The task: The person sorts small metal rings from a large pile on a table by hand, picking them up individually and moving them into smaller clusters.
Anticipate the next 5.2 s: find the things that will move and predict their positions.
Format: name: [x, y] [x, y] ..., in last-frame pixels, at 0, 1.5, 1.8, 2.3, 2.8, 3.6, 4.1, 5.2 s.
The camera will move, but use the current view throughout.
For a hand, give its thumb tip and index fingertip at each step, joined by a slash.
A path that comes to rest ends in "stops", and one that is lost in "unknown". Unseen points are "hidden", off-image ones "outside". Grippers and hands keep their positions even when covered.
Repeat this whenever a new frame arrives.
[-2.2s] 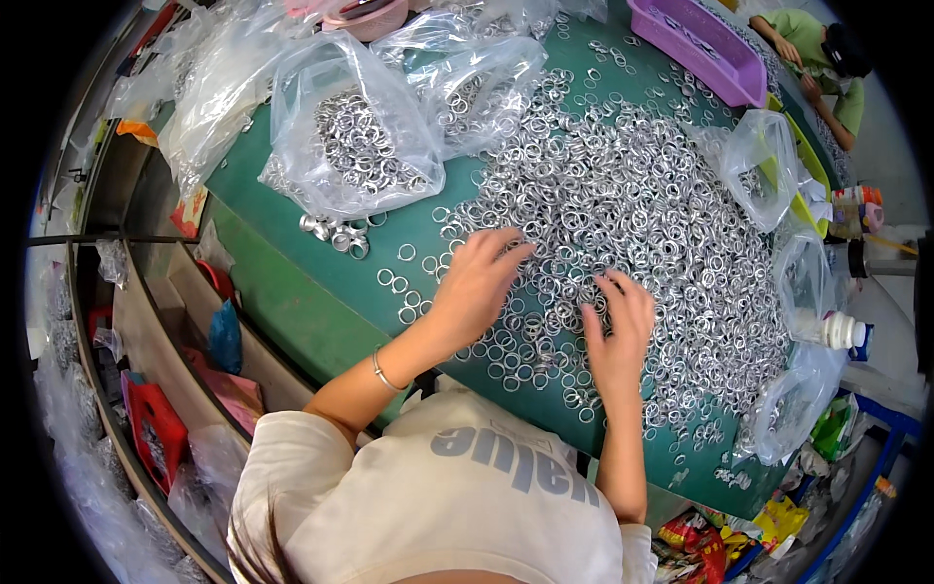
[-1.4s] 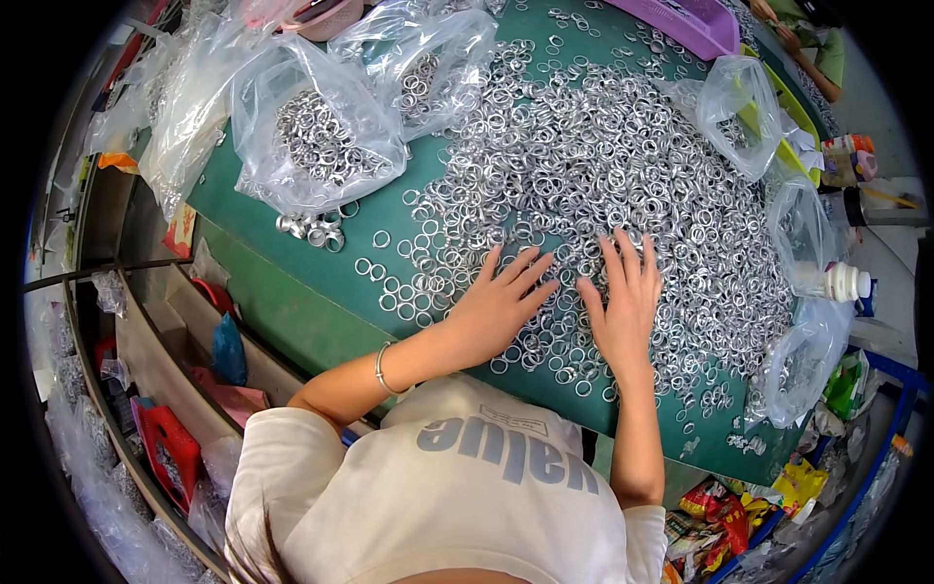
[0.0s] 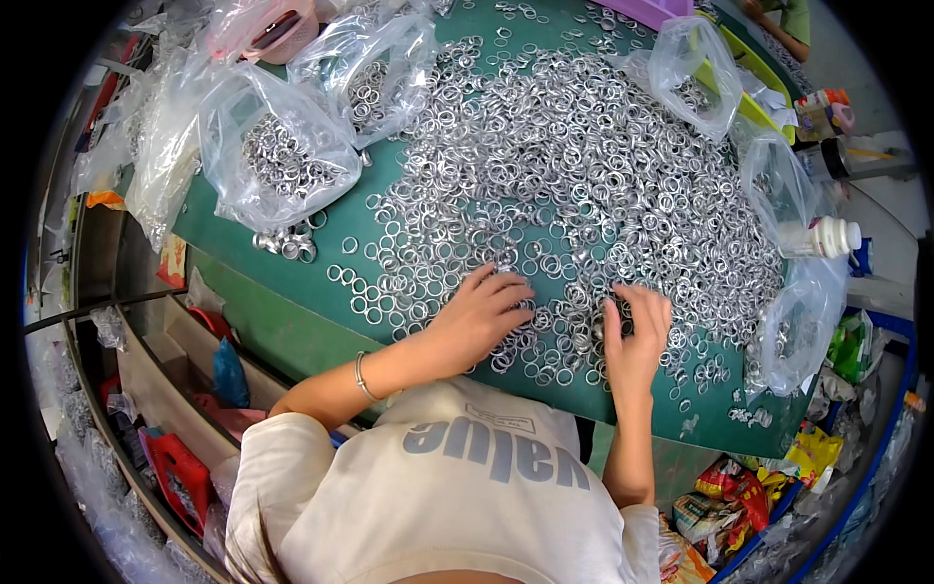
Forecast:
small bunch of silver metal rings: hidden hidden [499, 308] hidden hidden hidden [468, 300] [468, 299]
small bunch of silver metal rings: hidden [614, 313] [634, 321] [628, 325] [621, 329] hidden hidden hidden
left hand: [507, 325]/[528, 312] [510, 313]/[519, 300] [505, 309]/[519, 305] [527, 334]/[530, 311] [509, 311]/[513, 305] [493, 323]/[498, 313] [473, 294]/[488, 289] [461, 300]/[488, 265]
right hand: [607, 304]/[617, 291] [611, 313]/[608, 308] [641, 315]/[630, 303] [584, 326]/[592, 324] [614, 309]/[616, 318] [551, 318]/[558, 312] [574, 317]/[591, 316] [574, 321]/[587, 312]

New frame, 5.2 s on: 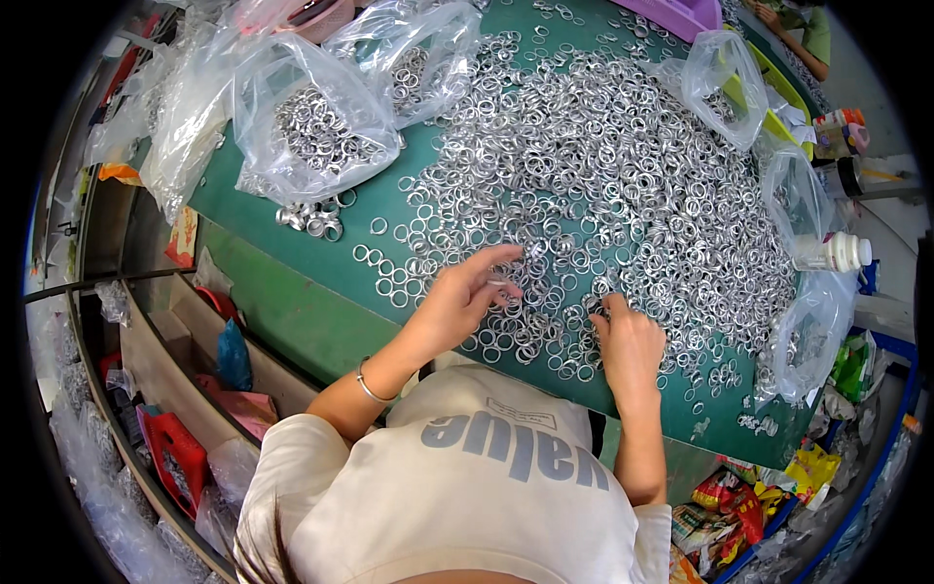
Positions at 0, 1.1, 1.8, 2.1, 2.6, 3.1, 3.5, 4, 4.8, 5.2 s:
small bunch of silver metal rings: [496, 288] hidden hidden [531, 284] [508, 274] [535, 291] hidden hidden hidden [573, 291]
small bunch of silver metal rings: hidden hidden hidden hidden hidden hidden [655, 345] [621, 333] [637, 321] [670, 326]
left hand: [489, 289]/[519, 255] [516, 330]/[530, 322] [530, 294]/[535, 286] [529, 280]/[536, 280] [520, 281]/[531, 263] [531, 285]/[551, 280] [555, 313]/[562, 298] [560, 303]/[565, 295] [581, 308]/[588, 291] [584, 294]/[581, 288]
right hand: [597, 318]/[610, 309] [609, 315]/[613, 308] [627, 310]/[627, 308] [605, 316]/[616, 309] [614, 320]/[623, 317] [616, 321]/[623, 315] [664, 327]/[660, 319] [600, 325]/[602, 326] [627, 323]/[633, 317] [652, 318]/[657, 314]

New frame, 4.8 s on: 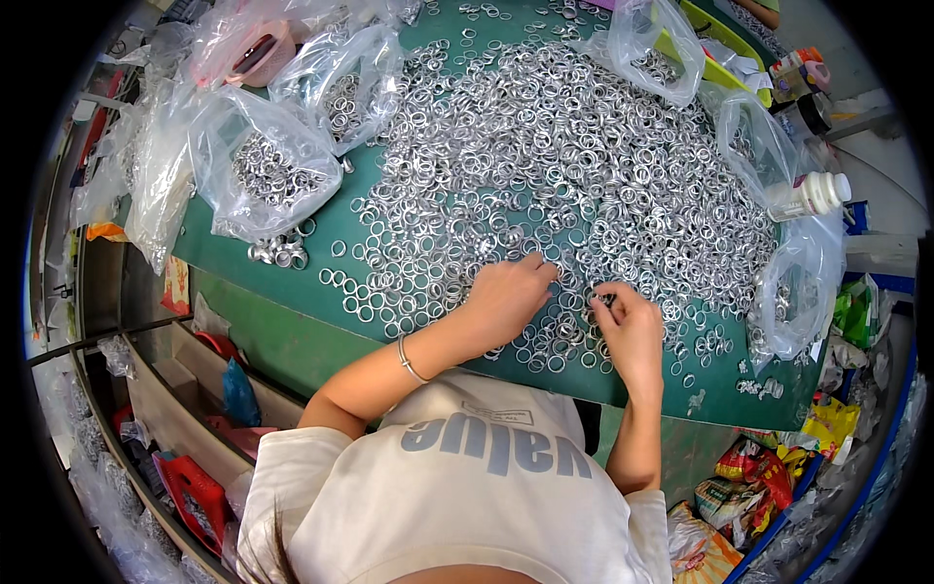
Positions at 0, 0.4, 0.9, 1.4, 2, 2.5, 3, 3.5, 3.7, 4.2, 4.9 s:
small bunch of silver metal rings: hidden [533, 280] [503, 276] [513, 282] [524, 290] [554, 282] hidden hidden hidden hidden [541, 248]
small bunch of silver metal rings: [606, 301] [641, 301] [617, 297] [647, 299] [630, 306] [626, 312] [644, 328] [631, 313] [658, 314] [657, 295] [636, 274]
left hand: [546, 297]/[550, 278] [544, 282]/[541, 276] [515, 263]/[525, 265] [533, 287]/[533, 276] [529, 278]/[550, 276] [564, 290]/[569, 278] [571, 273]/[571, 258] [577, 282]/[585, 287] [571, 281]/[584, 297] [602, 245]/[612, 229] [543, 249]/[548, 239]
right hand: [595, 304]/[600, 297] [620, 296]/[625, 290] [595, 283]/[596, 285] [619, 284]/[618, 278] [605, 299]/[615, 300] [610, 308]/[616, 303] [641, 305]/[639, 291] [629, 304]/[625, 307] [662, 292]/[657, 297] [631, 273]/[635, 273] [609, 258]/[611, 262]

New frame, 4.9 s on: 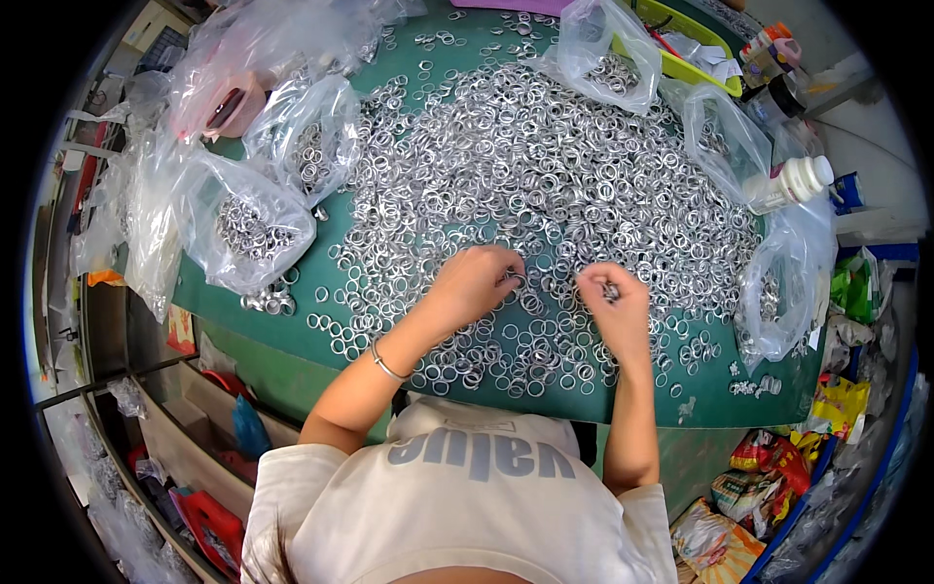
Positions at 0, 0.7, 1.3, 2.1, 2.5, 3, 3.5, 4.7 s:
small bunch of silver metal rings: [512, 276] hidden hidden hidden hidden [520, 346] [504, 341] hidden
small bunch of silver metal rings: [609, 292] [675, 368] [677, 371] [663, 368] [658, 384] [647, 381] [634, 378] [581, 375]
left hand: [514, 277]/[518, 266] [554, 295]/[569, 274] [573, 314]/[583, 296] [585, 312]/[587, 304] [581, 327]/[585, 320] [537, 343]/[543, 341] [525, 340]/[531, 337] [517, 319]/[520, 307]
right hand: [580, 279]/[583, 283] [681, 329]/[672, 323] [662, 349]/[663, 341] [646, 353]/[651, 347] [640, 368]/[643, 367] [623, 362]/[625, 355] [617, 361]/[619, 352] [581, 371]/[582, 366]

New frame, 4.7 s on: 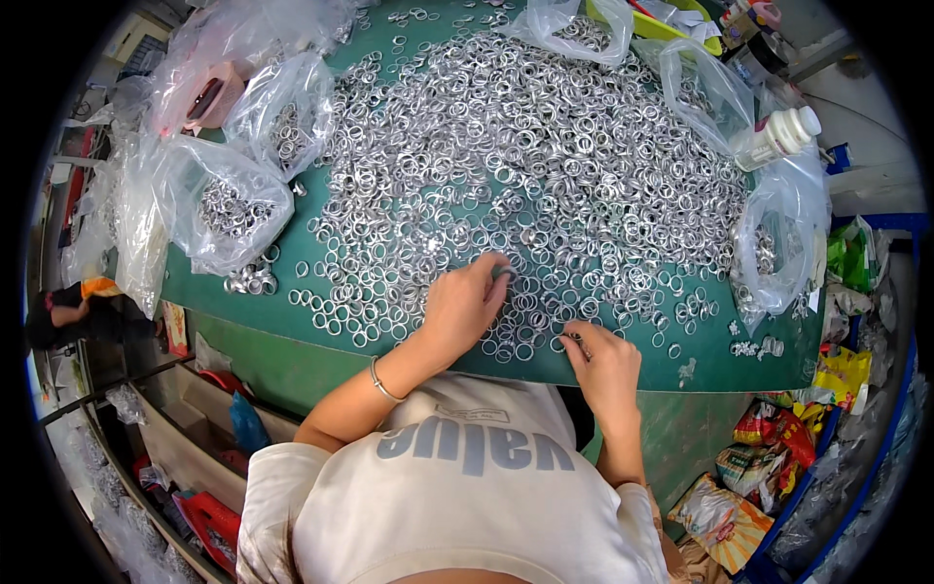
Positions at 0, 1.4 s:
left hand: [502, 281]/[505, 268] [380, 308]/[390, 296]
right hand: [573, 334]/[574, 328] [492, 313]/[489, 303]

